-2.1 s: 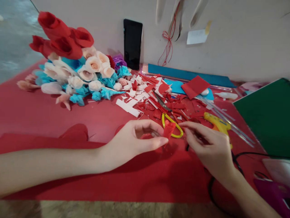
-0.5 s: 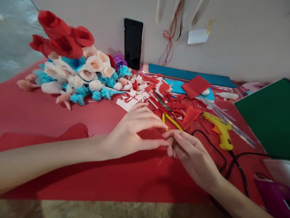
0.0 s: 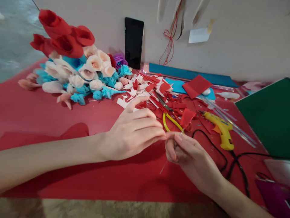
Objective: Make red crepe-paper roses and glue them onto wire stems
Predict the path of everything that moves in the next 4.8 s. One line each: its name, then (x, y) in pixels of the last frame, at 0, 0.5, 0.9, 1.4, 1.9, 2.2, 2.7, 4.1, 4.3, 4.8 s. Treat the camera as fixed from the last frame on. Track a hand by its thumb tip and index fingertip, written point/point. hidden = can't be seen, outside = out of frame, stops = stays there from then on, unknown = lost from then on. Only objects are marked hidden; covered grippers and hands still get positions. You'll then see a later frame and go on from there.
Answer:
red crepe-paper rosebud on wire stem: (187, 118) (192, 118) (194, 114) (187, 128) (178, 139) (173, 139) (173, 138) (167, 142) (165, 145) (161, 149)
left hand: (161, 134)/(163, 137) (162, 134)/(161, 136) (159, 125)/(151, 132) (163, 128)/(170, 131) (169, 145)/(173, 149) (173, 147)/(168, 149) (170, 152)/(174, 150) (171, 156)/(168, 151) (171, 158)/(168, 151) (165, 156)/(167, 154)
right hand: (174, 133)/(165, 137) (182, 132)/(172, 136) (182, 130)/(174, 138) (169, 146)/(161, 160) (162, 158)/(154, 175) (167, 157)/(157, 164) (167, 155)/(161, 169) (166, 159)/(171, 172) (171, 162)/(176, 173) (171, 160)/(185, 173)

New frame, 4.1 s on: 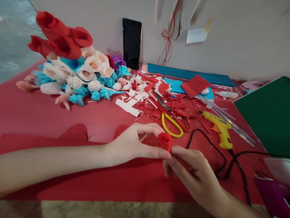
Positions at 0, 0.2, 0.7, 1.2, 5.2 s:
red crepe-paper rosebud on wire stem: (165, 142) (163, 145) (160, 148) (159, 146) (154, 135)
left hand: (169, 156)/(166, 151) (169, 158)/(166, 151) (163, 156)/(165, 154) (162, 149)/(162, 148) (158, 140)/(160, 135)
right hand: (165, 159)/(169, 172) (169, 162)/(174, 173) (169, 160)/(183, 172) (176, 144)/(178, 150) unknown

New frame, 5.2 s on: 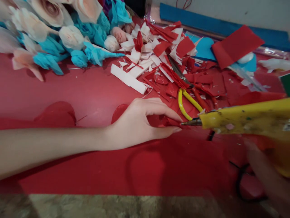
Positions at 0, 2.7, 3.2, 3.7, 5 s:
red crepe-paper rosebud on wire stem: (171, 122) (172, 121) (173, 121) (173, 122) (175, 128)
yellow hot glue gun: hidden hidden hidden outside (281, 107)
left hand: (178, 130)/(182, 123) (178, 129)/(183, 123) (179, 129)/(186, 123) (179, 129)/(180, 123) (179, 135)/(188, 129)

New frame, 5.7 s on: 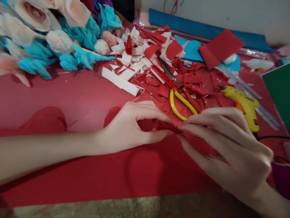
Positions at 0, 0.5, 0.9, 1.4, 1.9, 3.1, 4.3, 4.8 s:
red crepe-paper rosebud on wire stem: (164, 126) (164, 126) (163, 125) (166, 130) (165, 135) (165, 139) (162, 137) (164, 135)
left hand: (170, 133)/(178, 125) (171, 134)/(179, 127) (171, 133)/(177, 126) (170, 136)/(178, 132) (170, 145)/(177, 142) (169, 149)/(174, 146) (167, 146)/(173, 142) (171, 147)/(174, 141)
right hand: (183, 132)/(182, 130) (199, 136)/(188, 143) unknown

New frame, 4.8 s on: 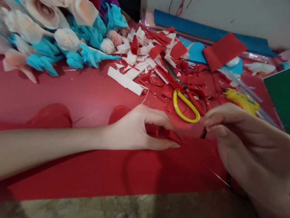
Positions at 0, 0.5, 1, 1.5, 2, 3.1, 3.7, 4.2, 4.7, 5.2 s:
red crepe-paper rosebud on wire stem: (169, 134) (169, 134) (169, 135) (170, 134) (171, 134) (171, 135) (170, 134) (171, 132) (191, 107) (229, 91)
left hand: (176, 146)/(179, 141) (176, 146)/(179, 141) (176, 147)/(180, 141) (177, 146)/(179, 141) (177, 146)/(177, 142) (176, 146)/(176, 142) (177, 145)/(179, 141) (179, 141)/(180, 137) (185, 121)/(182, 116) (181, 134)/(190, 130)
right hand: (208, 125)/(205, 125) (210, 124)/(206, 121) (207, 120)/(205, 123) (210, 118)/(202, 122) (224, 133)/(211, 137) (204, 139)/(204, 142) (218, 108)/(206, 113) (214, 108)/(195, 114) (189, 136)/(173, 142) (203, 127)/(204, 146)

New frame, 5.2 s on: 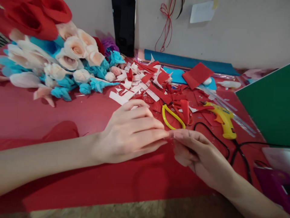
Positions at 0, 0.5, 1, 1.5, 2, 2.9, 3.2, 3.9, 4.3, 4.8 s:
red crepe-paper rosebud on wire stem: (185, 110) (181, 111) (173, 114) (169, 116) (170, 116) (181, 116) (185, 116) (204, 105) (203, 105) (193, 108)
left hand: (161, 139)/(165, 136) (158, 131)/(159, 132) (167, 144)/(165, 139) (163, 137)/(164, 143) (160, 138)/(161, 142) (163, 138)/(162, 141) (164, 137)/(162, 141) (157, 120)/(154, 124) (151, 115)/(145, 116) (148, 113)/(144, 113)
right hand: (174, 133)/(175, 146) (173, 132)/(170, 141) (167, 137)/(168, 146) (166, 137)/(169, 145) (165, 137)/(167, 144) (164, 136)/(169, 142) (167, 138)/(170, 145) (188, 123)/(176, 132) (188, 123)/(178, 134) (181, 126)/(171, 139)

